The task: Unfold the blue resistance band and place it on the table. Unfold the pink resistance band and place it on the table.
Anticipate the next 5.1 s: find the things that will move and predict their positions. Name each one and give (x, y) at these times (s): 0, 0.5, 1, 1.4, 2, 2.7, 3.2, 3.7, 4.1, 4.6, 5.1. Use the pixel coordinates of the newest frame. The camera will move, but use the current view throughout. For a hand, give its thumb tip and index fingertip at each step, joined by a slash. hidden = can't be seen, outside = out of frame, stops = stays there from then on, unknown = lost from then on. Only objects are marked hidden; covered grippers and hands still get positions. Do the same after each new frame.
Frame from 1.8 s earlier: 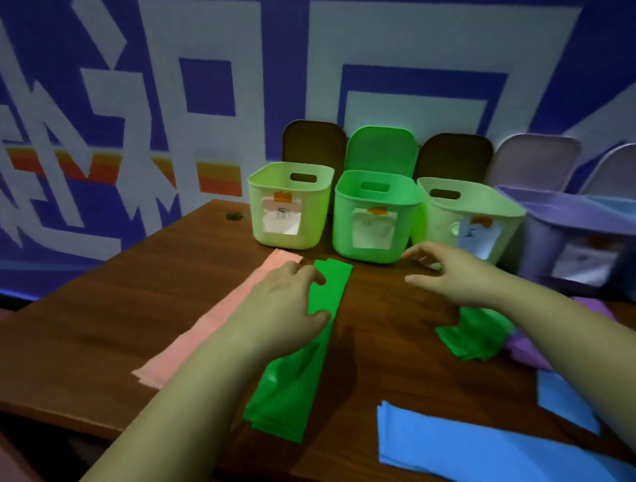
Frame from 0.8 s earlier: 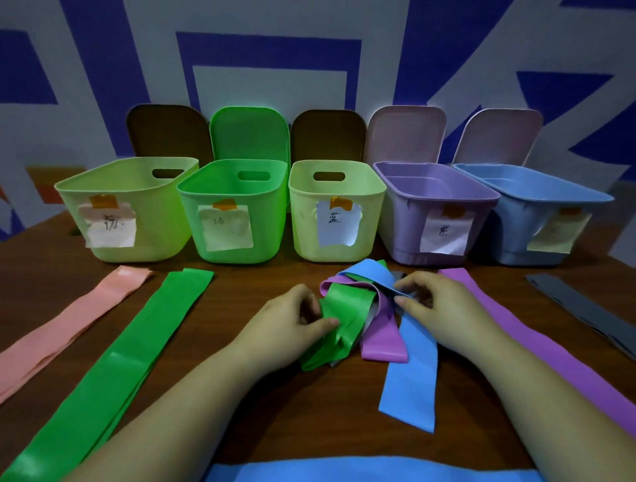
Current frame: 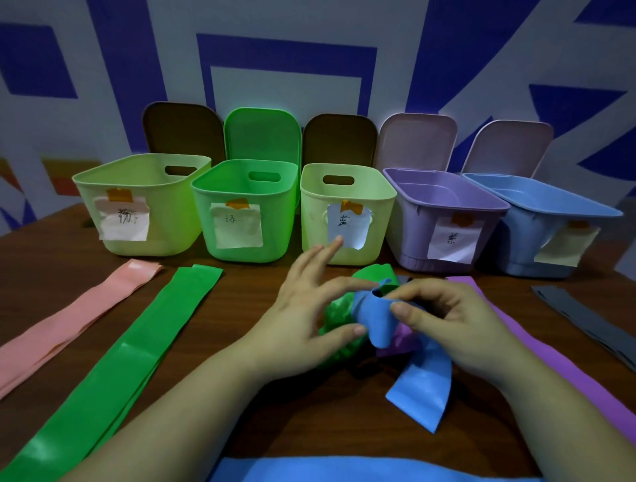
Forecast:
blue resistance band: (397, 328) (398, 314) (368, 306) (352, 317) (347, 282) (395, 255) (376, 309) outside outside outside hidden
pinkish-purple resistance band: (399, 341) (399, 341) (399, 341) (399, 341) (399, 341) (399, 341) (399, 341) (399, 341) (399, 341) (399, 341) (387, 320)
left hand: (368, 330)/(377, 279) (345, 301)/(328, 273) (307, 322)/(268, 309) (292, 318)/(268, 325) (264, 263)/(263, 264) (268, 231)/(270, 229) (176, 292)/(161, 237) (190, 474)/(181, 470) outside/(198, 480) (267, 383)/(262, 375) (342, 296)/(336, 276)
right hand: (392, 308)/(385, 306) (385, 333)/(385, 324) (422, 306)/(440, 311) (422, 317)/(448, 319) (444, 301)/(438, 284) (560, 264)/(537, 255) (580, 299)/(562, 282) outside/(520, 474) outside (464, 383)/(451, 356) (376, 314)/(370, 287)

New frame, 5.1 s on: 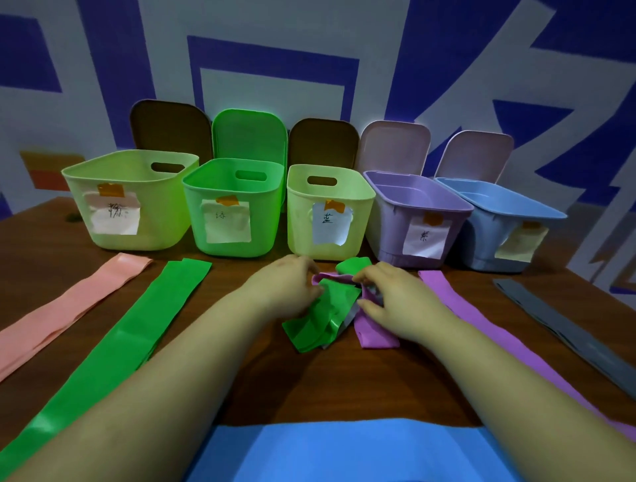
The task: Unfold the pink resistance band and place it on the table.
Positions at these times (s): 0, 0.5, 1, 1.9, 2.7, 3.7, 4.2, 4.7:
pinkish-purple resistance band: (366, 303) (357, 289) (359, 263) (357, 281) (332, 276) (337, 252) (344, 214) (380, 244)
left hand: (326, 282)/(321, 265) (329, 283)/(330, 263) (327, 240)/(330, 239) (313, 293)/(304, 286) (257, 232)/(251, 223) (237, 234)/(239, 222) (218, 205)/(209, 186) (266, 217)/(257, 212)
right hand: (356, 298)/(350, 274) (360, 277)/(351, 273) (386, 254)/(383, 242) (389, 274)/(401, 241) (411, 295)/(397, 294) (415, 265)/(432, 246) (480, 221)/(472, 203) (493, 250)/(514, 241)

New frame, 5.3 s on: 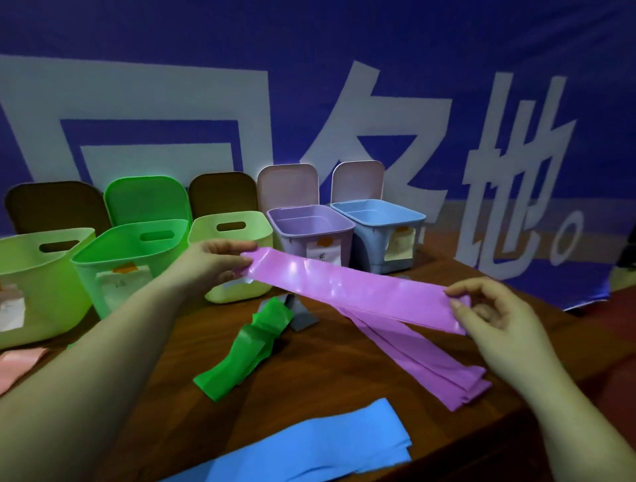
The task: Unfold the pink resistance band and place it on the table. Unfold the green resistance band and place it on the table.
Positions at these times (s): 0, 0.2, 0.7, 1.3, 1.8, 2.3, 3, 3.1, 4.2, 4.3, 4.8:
pinkish-purple resistance band: (356, 290) (381, 296) (407, 324) (412, 336) (364, 324) stops
green resistance band: (248, 346) (248, 346) (248, 346) (248, 346) (248, 346) (251, 346) (243, 357) (242, 354) (230, 334) (229, 330) (209, 338)
left hand: (249, 264)/(258, 248) (281, 255)/(292, 244) (330, 274)/(338, 270) (339, 294)/(345, 290) (280, 300)/(283, 294) (242, 345)/(237, 338) (238, 363)/(223, 355) (235, 362)/(222, 354) (198, 306)/(199, 306) (196, 298)/(200, 299) (139, 286)/(149, 281)
right hand: (448, 303)/(443, 298) (467, 325)/(452, 319) (465, 359)/(462, 351) (463, 378)/(462, 366) (366, 327)/(361, 304) (268, 341)/(257, 318) (256, 347)/(255, 337) (256, 346)/(258, 338) (254, 347)/(255, 335) (253, 357)/(260, 343) (266, 342)/(264, 324)

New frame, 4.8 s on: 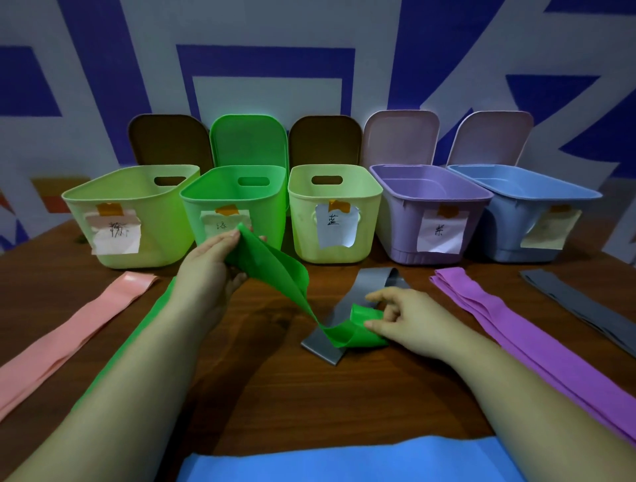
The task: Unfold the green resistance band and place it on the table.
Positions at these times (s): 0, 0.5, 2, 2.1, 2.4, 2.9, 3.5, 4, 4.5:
green resistance band: (303, 303) (317, 290) (340, 261) (339, 258) (340, 245) (269, 252) (165, 355) (153, 366) (147, 370)
left hand: (236, 231)/(247, 227) (217, 239)/(223, 236) (231, 251)/(235, 250) (229, 249)/(235, 252) (225, 226)/(226, 221) unknown
right hand: (363, 319)/(360, 297) (395, 270)/(393, 264) unknown

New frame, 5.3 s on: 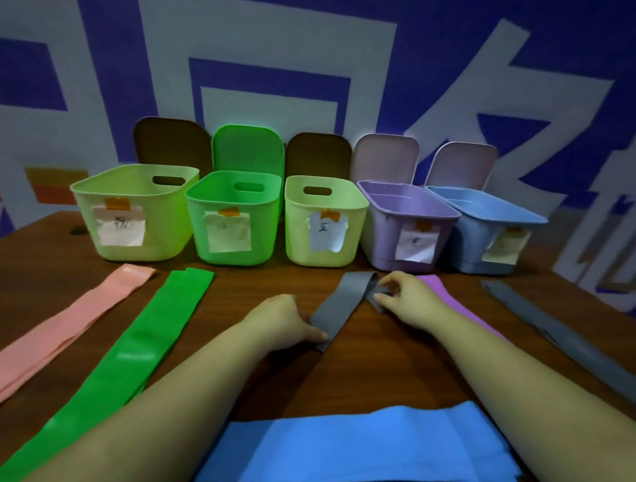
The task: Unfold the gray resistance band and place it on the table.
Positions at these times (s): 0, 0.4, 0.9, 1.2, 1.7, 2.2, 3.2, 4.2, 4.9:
gray resistance band: (348, 293) (350, 291) (339, 276) (314, 295) (286, 280) (282, 293) (398, 294) (587, 333) (615, 359)
left hand: (331, 336)/(301, 327) (328, 334)/(308, 324) (304, 262)/(297, 256) (307, 259)/(300, 249) (243, 229)/(243, 224) (198, 233)/(207, 232) (283, 279)/(275, 275) (452, 260)/(456, 261) (510, 280)/(504, 274)
right hand: (373, 296)/(382, 285) (369, 272)/(378, 278) (363, 273)/(371, 244) (305, 277)/(324, 292) (292, 315)/(309, 311) (330, 330)/(328, 332) (488, 308)/(487, 298) outside outside

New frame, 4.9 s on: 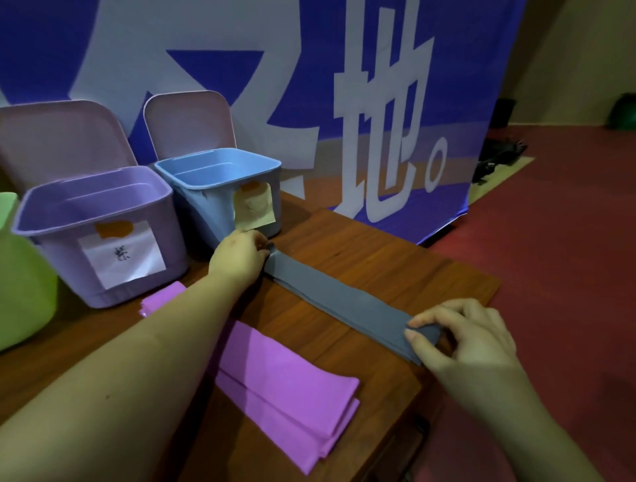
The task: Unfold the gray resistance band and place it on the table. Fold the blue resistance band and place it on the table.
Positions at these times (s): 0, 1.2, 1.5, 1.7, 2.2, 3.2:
gray resistance band: (343, 301) (155, 432) stops
right hand: (404, 334)/(407, 330) outside unknown

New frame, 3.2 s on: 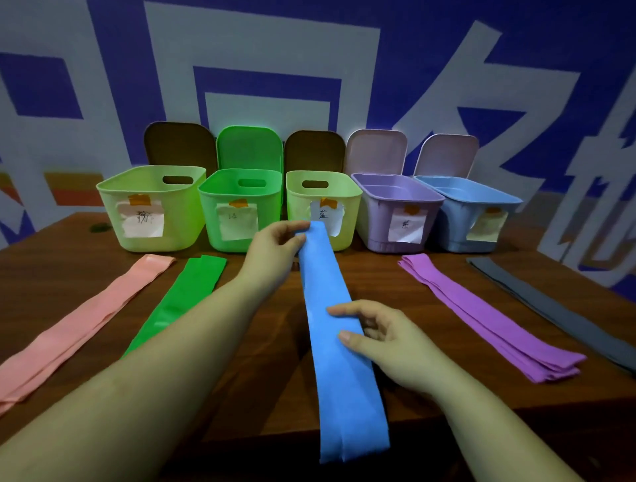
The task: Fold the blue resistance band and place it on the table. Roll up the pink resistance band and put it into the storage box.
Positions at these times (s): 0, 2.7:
stack of blue resistance bands: (335, 338) (314, 282)
stack of salmon-pink resistance bands: (79, 323) (70, 343)
left hand: (301, 233)/(310, 223) (132, 264)/(136, 263)
right hand: (339, 334)/(327, 312) (153, 261)/(156, 261)

